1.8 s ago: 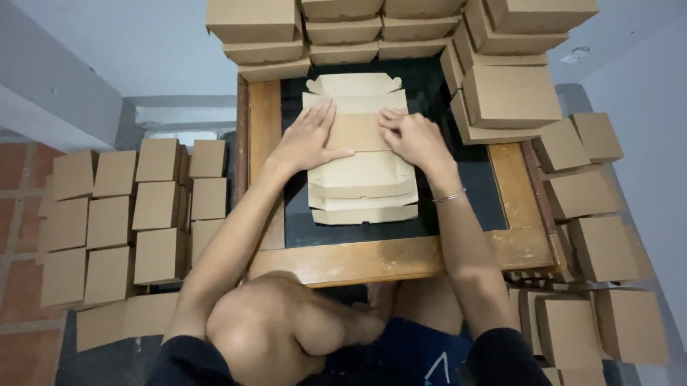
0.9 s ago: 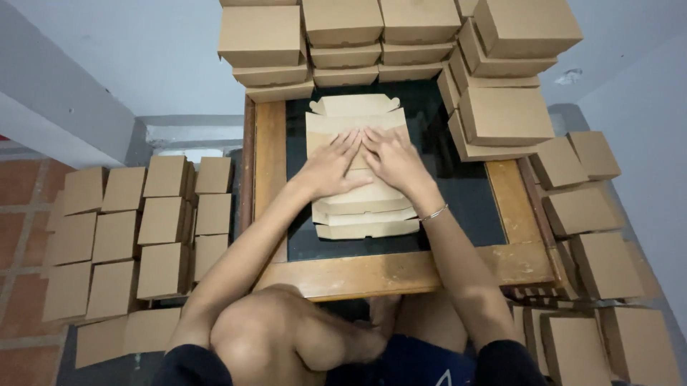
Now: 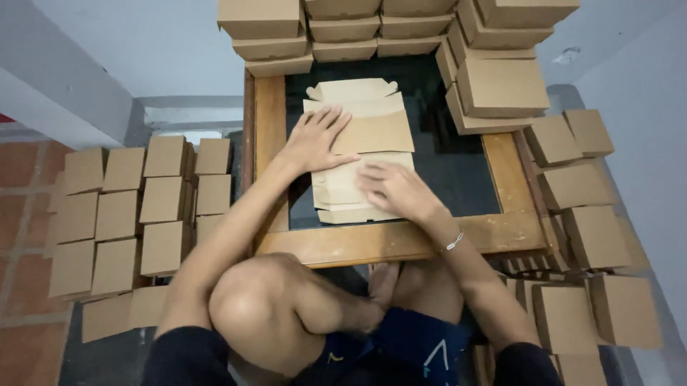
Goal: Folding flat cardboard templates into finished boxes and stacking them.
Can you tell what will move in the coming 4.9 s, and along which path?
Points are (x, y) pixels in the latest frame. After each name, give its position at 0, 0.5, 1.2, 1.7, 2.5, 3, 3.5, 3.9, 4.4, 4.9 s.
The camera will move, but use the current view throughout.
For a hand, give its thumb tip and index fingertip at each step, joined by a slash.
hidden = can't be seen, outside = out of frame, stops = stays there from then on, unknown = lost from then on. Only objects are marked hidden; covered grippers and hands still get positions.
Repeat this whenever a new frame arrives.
flat brown cardboard box template: (363, 153) (362, 132) (358, 122) (359, 135) (362, 143) stops
left hand: (358, 161)/(350, 118) (354, 101)/(345, 99) (336, 81)/(340, 77) (353, 114)/(366, 112) (360, 138)/(350, 109) (382, 170)/(378, 132) (389, 168)/(384, 161) (357, 141)/(343, 116) (368, 147)/(362, 121) (345, 138)/(337, 113)
right hand: (365, 191)/(356, 185) (359, 162)/(353, 147) (344, 160)/(343, 126) (342, 170)/(345, 153) (370, 130)/(373, 108) (375, 124)/(371, 110) (302, 142)/(308, 120) (358, 143)/(368, 112) (358, 139)/(359, 113) (381, 136)/(379, 112)

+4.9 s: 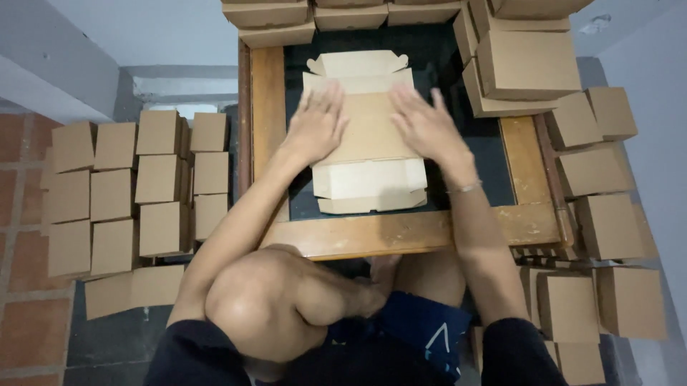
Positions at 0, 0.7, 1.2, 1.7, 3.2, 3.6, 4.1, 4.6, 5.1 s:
flat brown cardboard box template: (367, 128) (368, 127) (370, 128) (374, 126) (372, 85) (364, 113) (366, 117) (368, 152) (365, 153)
left hand: (350, 122)/(343, 92) (366, 129)/(357, 97) (350, 123)/(335, 91) (359, 124)/(347, 91) (327, 83)/(333, 67) (344, 97)/(346, 88) (310, 79)/(352, 72) (314, 105)/(334, 80) (319, 99)/(338, 92)
right hand: (391, 119)/(388, 93) (379, 117)/(377, 95) (397, 113)/(398, 91) (407, 108)/(405, 94) (410, 94)/(408, 111) (392, 106)/(394, 98) (421, 77)/(427, 69) (391, 110)/(405, 79) (402, 94)/(396, 90)

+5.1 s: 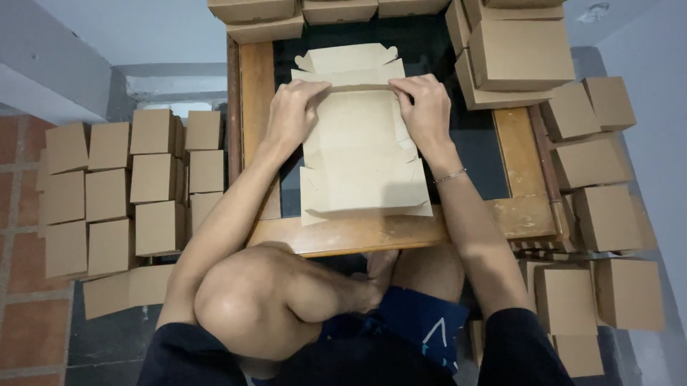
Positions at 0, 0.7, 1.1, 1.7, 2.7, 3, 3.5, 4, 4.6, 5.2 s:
flat brown cardboard box template: (360, 150) (359, 154) (359, 153) (361, 155) (360, 152) (362, 156) (359, 157) (358, 155) (359, 156) (365, 133)
left hand: (312, 96)/(330, 89) (335, 111)/(333, 98) (353, 123)/(339, 102) (345, 116)/(334, 97) (357, 117)/(349, 90) (356, 120)/(350, 94) (357, 132)/(350, 99) (334, 117)/(331, 98) (361, 127)/(366, 100) (316, 72)/(319, 70)
right hand: (396, 89)/(390, 85) (373, 113)/(368, 102) (372, 113)/(362, 103) (389, 111)/(382, 101) (372, 105)/(371, 91) (371, 112)/(369, 96) (365, 127)/(363, 98) (381, 120)/(380, 94) (363, 125)/(362, 100) (397, 110)/(408, 84)

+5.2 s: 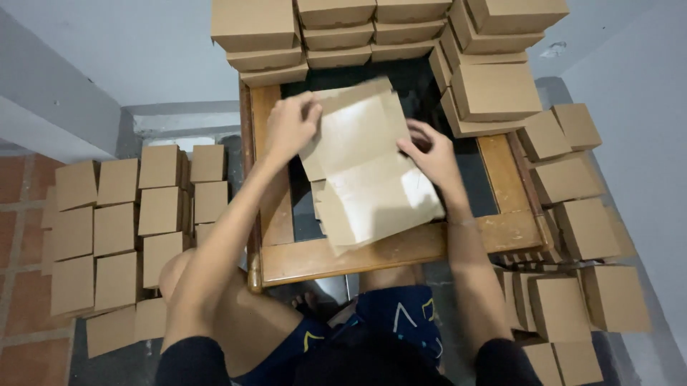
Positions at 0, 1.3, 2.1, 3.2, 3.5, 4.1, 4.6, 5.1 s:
flat brown cardboard box template: (368, 163) (396, 144) (388, 147) (389, 145) (387, 145) (388, 142) (394, 140) (375, 127)
left hand: (323, 113)/(325, 110) (341, 185)/(340, 153) (338, 181)/(335, 163) (332, 176)/(330, 153) (332, 174)/(328, 152) (331, 182)/(327, 142) (346, 171)/(325, 124) (320, 148)/(310, 92)
right hand: (396, 143)/(403, 120) (346, 200)/(347, 170) (346, 199)/(348, 190) (334, 196)/(332, 174) (340, 192)/(341, 185) (354, 198)/(354, 182) (355, 179)/(346, 173) (367, 165)/(361, 157)

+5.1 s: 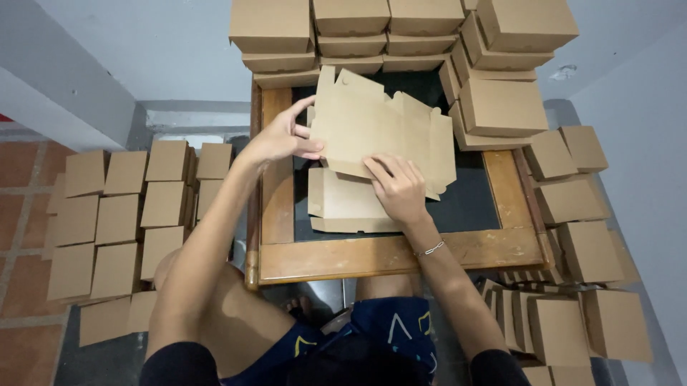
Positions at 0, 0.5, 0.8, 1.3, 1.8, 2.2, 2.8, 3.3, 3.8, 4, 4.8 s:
flat brown cardboard box template: (381, 134) (377, 141) (375, 140) (376, 139) (377, 140) (375, 136) (375, 137) (374, 136) (374, 136) (368, 135) (351, 137)
left hand: (325, 151)/(320, 95) (323, 191)/(330, 163) (334, 171)/(334, 173) (334, 165)/(335, 166) (337, 189)/(335, 181) (348, 186)/(351, 174) (335, 185)/(334, 175) (354, 189)/(349, 180) (364, 174)/(366, 161) (356, 175)/(352, 171) (343, 178)/(340, 173)
right hand: (371, 171)/(366, 162) (357, 181)/(358, 176) (367, 170)/(365, 166) (347, 191)/(350, 178) (369, 184)/(370, 175) (358, 190)/(357, 176) (371, 185)/(374, 167) (372, 187)/(374, 167) (371, 181)/(371, 153) (362, 189)/(366, 169) (364, 182)/(369, 180)

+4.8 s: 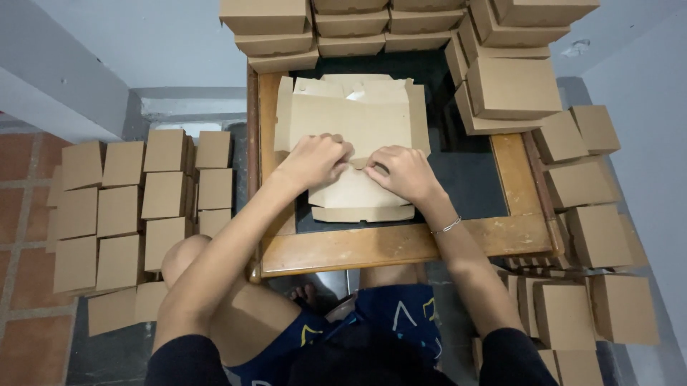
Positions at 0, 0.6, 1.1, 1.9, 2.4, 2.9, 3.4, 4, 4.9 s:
flat brown cardboard box template: (352, 123) (351, 123) (350, 122) (351, 125) (352, 126) (353, 126) (328, 130) stops
left hand: (344, 166)/(341, 161) (353, 153)/(349, 154) (349, 168)/(350, 157) (351, 177)/(348, 163) (367, 178)/(358, 163) (366, 153)/(365, 155) (335, 162)/(334, 166) (350, 192)/(347, 163) (349, 152)/(352, 154)
right hand: (367, 170)/(372, 168) (366, 165)/(365, 163) (373, 164)/(356, 163) (387, 158)/(364, 160) (395, 147)/(377, 150) (388, 149)/(379, 148) (378, 147)/(377, 146) (369, 190)/(367, 162) (400, 155)/(388, 163)

